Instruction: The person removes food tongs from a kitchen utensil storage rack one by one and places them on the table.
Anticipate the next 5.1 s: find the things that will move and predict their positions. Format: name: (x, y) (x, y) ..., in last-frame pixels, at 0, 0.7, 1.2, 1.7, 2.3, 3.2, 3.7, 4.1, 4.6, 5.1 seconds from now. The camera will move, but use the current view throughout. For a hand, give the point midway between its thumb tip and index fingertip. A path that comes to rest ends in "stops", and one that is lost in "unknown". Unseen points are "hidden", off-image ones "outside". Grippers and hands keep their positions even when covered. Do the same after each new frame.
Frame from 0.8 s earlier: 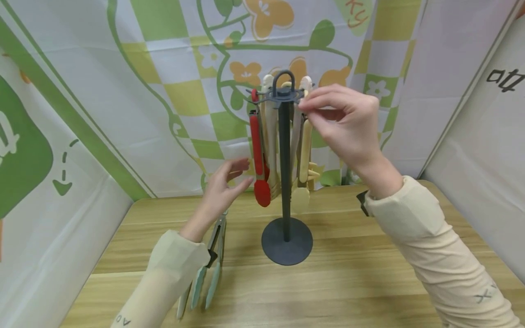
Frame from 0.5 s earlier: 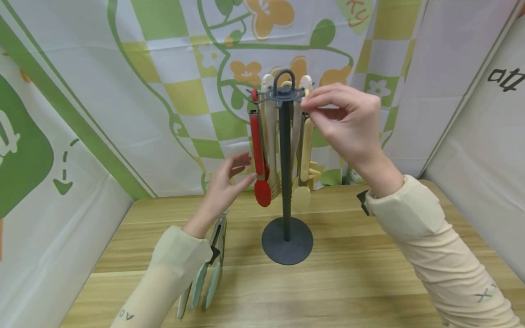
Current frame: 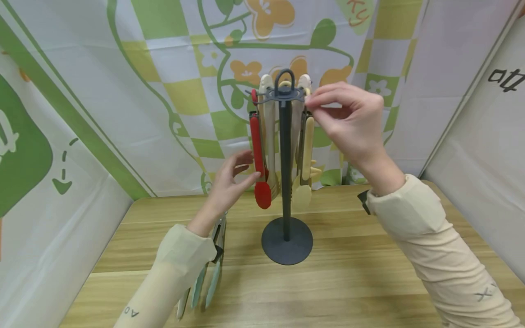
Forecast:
red silicone and steel tongs: (258, 151) (258, 152) (259, 153) (260, 154) (259, 156) (257, 152) (249, 151) (243, 160) (235, 168) (228, 176)
left hand: (250, 163) (254, 164) (256, 166) (258, 169) (258, 174) (256, 169) (250, 169) (244, 174) (236, 180) (227, 186)

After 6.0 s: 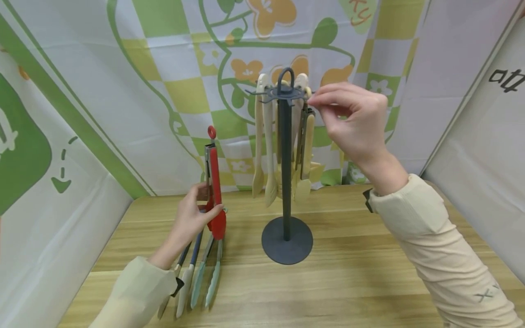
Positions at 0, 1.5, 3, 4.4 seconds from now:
red silicone and steel tongs: (214, 187) (188, 199) (165, 219) (161, 242)
left hand: (211, 195) (185, 205) (160, 221) (156, 241)

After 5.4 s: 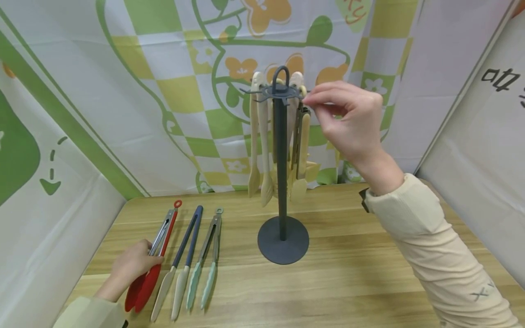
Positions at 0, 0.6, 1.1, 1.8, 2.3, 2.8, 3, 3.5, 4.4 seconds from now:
left hand: (153, 256) (155, 257) (157, 260) (157, 260) (158, 261) (159, 261) (158, 261) (161, 247) (204, 207)

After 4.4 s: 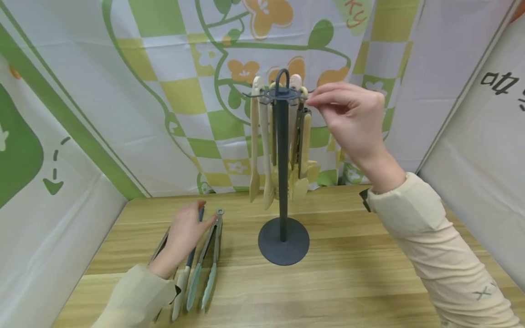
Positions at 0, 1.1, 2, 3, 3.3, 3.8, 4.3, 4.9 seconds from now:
cream plastic tongs: (260, 144) (260, 144) (260, 144) (258, 145) (258, 144) (256, 142) (251, 139) (242, 143)
left hand: (206, 208) (239, 184) (253, 175) (258, 176) (258, 178) (256, 175) (253, 173) (247, 174)

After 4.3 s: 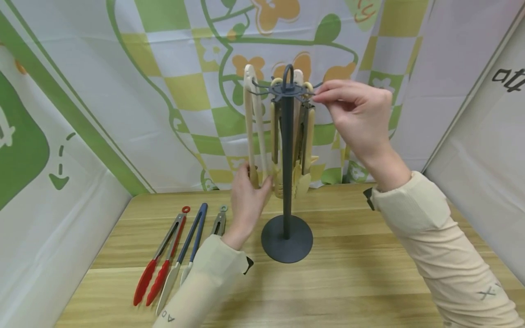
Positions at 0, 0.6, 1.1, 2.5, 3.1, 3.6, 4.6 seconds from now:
cream plastic tongs: (256, 136) (247, 139) (243, 150) (237, 176) (232, 182) (222, 187) (207, 196)
left hand: (257, 170) (251, 171) (247, 179) (235, 200) (228, 205) (220, 209) (203, 216)

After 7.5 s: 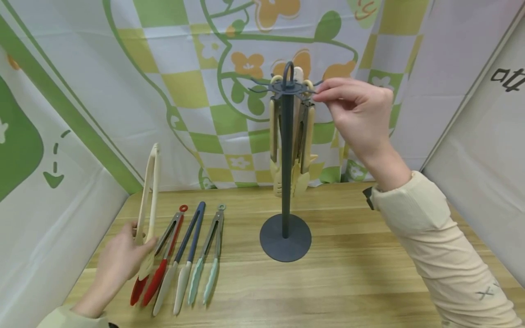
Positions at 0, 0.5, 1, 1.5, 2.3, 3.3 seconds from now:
cream plastic tongs: (148, 214) (136, 220) (131, 229) (130, 236) (130, 247) (132, 256)
left hand: (144, 230) (133, 236) (128, 244) (125, 250) (124, 260) (127, 268)

